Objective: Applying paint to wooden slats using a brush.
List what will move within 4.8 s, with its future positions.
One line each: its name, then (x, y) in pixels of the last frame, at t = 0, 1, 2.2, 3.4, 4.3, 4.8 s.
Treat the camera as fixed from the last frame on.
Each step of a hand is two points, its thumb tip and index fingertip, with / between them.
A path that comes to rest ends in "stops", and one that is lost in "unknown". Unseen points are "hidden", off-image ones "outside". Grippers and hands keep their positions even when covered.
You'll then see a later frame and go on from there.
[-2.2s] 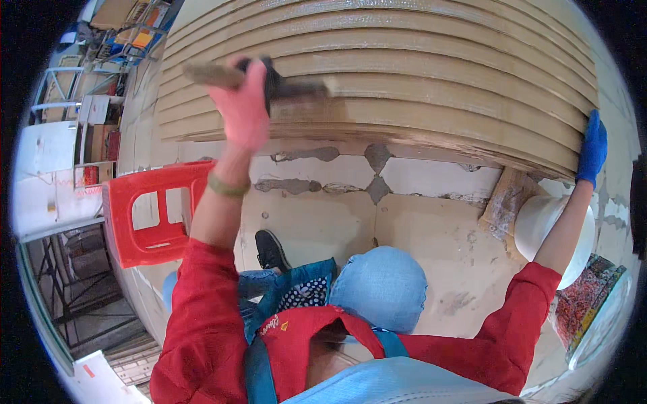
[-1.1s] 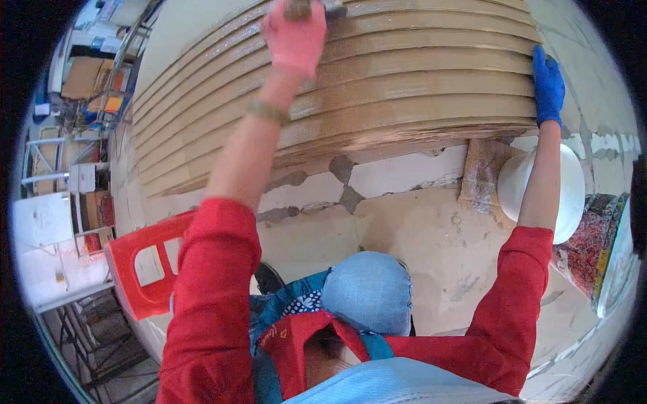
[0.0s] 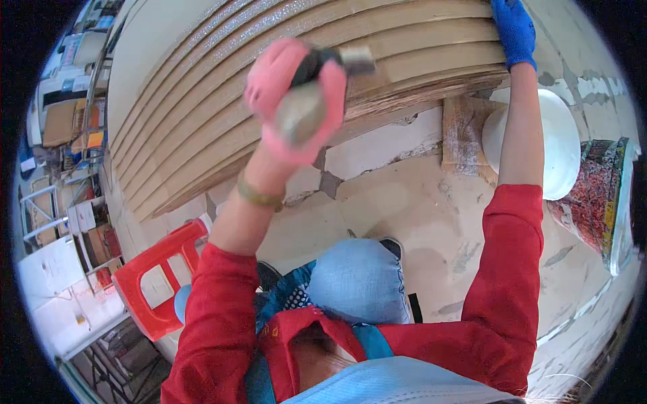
wide wooden-handled brush: (326, 81) (466, 138) (460, 141) stops
fanned stack of brown slat-like sheets: (273, 61) (273, 61) (248, 90) (264, 97) (245, 115) (249, 104)
left hand: (339, 76)/(333, 73) (204, 182)/(187, 170) (134, 202)/(132, 192) (134, 197)/(132, 202) (129, 197)/(131, 203) (129, 202)/(130, 201)
right hand: (500, 5)/outside (494, 143)/(491, 136) (487, 44)/(522, 46) (498, 24)/(507, 32) (517, 46)/(524, 31) (532, 82)/(548, 52)

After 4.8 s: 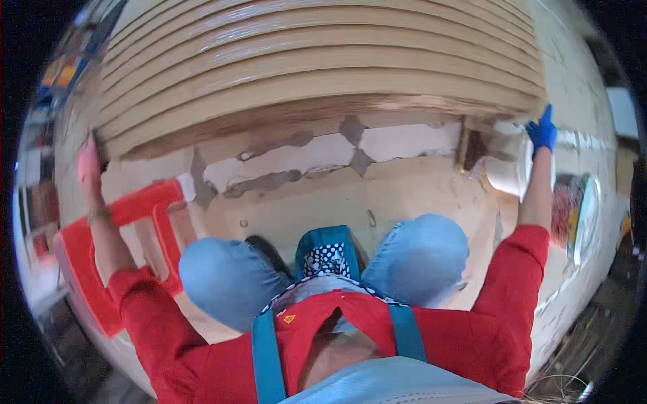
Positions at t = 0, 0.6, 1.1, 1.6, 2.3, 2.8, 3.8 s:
fanned stack of brown slat-like sheets: (318, 56) (350, 29) (343, 47) (319, 54) (294, 58) (359, 33) (351, 44)
left hand: (100, 132)/(100, 133) (74, 144)/(71, 131) (99, 121)/(99, 129) (107, 116)/(106, 126) (101, 138)/(105, 148) (70, 136)/(73, 126) (105, 134)/(101, 143)
right hand: (534, 127)/(552, 111) (562, 103)/(550, 96) (519, 82)/(534, 78) (522, 89)/(534, 78) (529, 102)/(517, 112) (534, 98)/(512, 104) (514, 79)/(523, 82)

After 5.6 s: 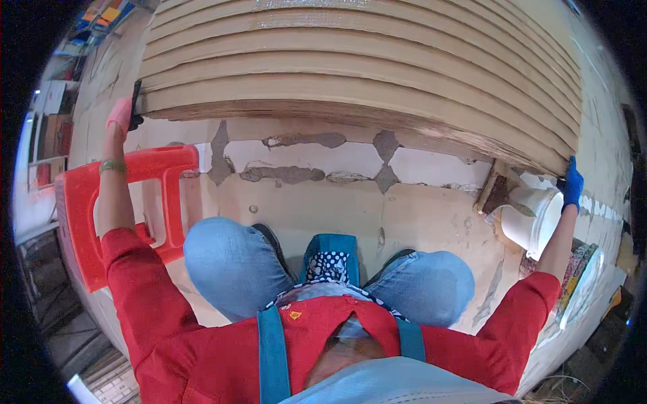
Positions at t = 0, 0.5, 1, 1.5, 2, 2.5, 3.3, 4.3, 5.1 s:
fanned stack of brown slat-like sheets: (359, 61) (387, 59) (394, 61) (385, 68) (369, 66) (384, 51) (390, 69) (342, 63) (353, 61)
left hand: (134, 89)/(140, 102) (143, 106)/(133, 91) (129, 101)/(121, 91) (131, 74)/(142, 73) (118, 97)/(128, 108) (128, 108)/(118, 92) (141, 85)/(139, 86) (117, 86)/(119, 94) (132, 68)/(137, 75)
right hand: (563, 170)/(571, 161) (550, 172)/(558, 165) (561, 148)/(555, 147) (552, 135)/(552, 140) (560, 165)/(550, 164) (539, 151)/(523, 154) (554, 147)/(555, 149) (568, 159)/(576, 157) (561, 135)/(561, 137)

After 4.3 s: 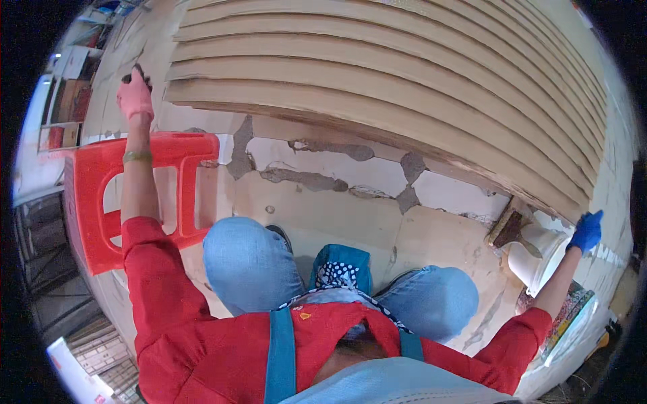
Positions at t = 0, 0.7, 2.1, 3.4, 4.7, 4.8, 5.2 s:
fanned stack of brown slat-like sheets: (389, 76) (399, 76) (444, 81) (407, 72) (406, 62) (429, 84) (415, 64)
left hand: (154, 62)/(155, 69) (172, 44)/(176, 52) outside (182, 7)/(171, 17) outside outside outside
right hand: (589, 212)/(596, 212) (587, 186)/(587, 188) (603, 163)/(598, 164) (597, 133)/(597, 146) (600, 112)/(600, 119) (602, 130)/(600, 130) (504, 259)/(507, 255)

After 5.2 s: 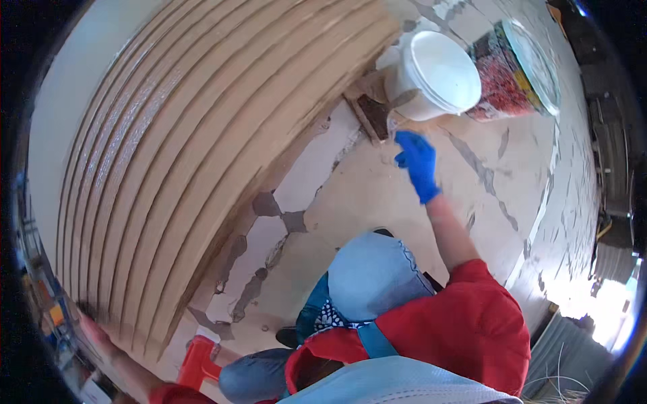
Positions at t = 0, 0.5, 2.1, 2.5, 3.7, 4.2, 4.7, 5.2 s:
wide wooden-handled brush: (380, 111) (386, 116) (459, 76) (293, 130) (86, 253) (104, 282) (147, 319) (114, 311)
left hand: (79, 310)/(75, 306) (102, 327)/(110, 335) (107, 326)/(111, 334) (107, 328)/(109, 325) (106, 326)/(112, 334) (104, 329)/(110, 338) (105, 334)/(111, 340) (103, 328)/(110, 335)
right hand: (390, 145)/(390, 137) (382, 113)/(379, 113) (453, 86)/(450, 76) (312, 125)/(296, 107) (76, 249)/(83, 233) (93, 274)/(98, 264) (132, 301)/(136, 300) (107, 304)/(113, 293)

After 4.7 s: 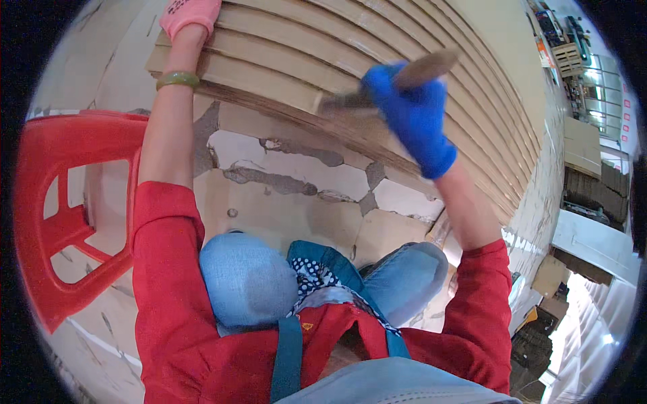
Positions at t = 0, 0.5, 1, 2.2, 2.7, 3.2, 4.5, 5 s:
wide wooden-handled brush: (369, 94) (392, 45) (446, 34) (475, 126) (497, 136) (504, 161) (488, 183) (485, 168)
right hand: (382, 72)/(383, 80) (398, 34)/(402, 50) (449, 13)/(449, 28) (490, 114)/(483, 115) (508, 127)/(502, 129) (518, 157)/(511, 151) (503, 174)/(500, 174) (504, 168)/(501, 169)

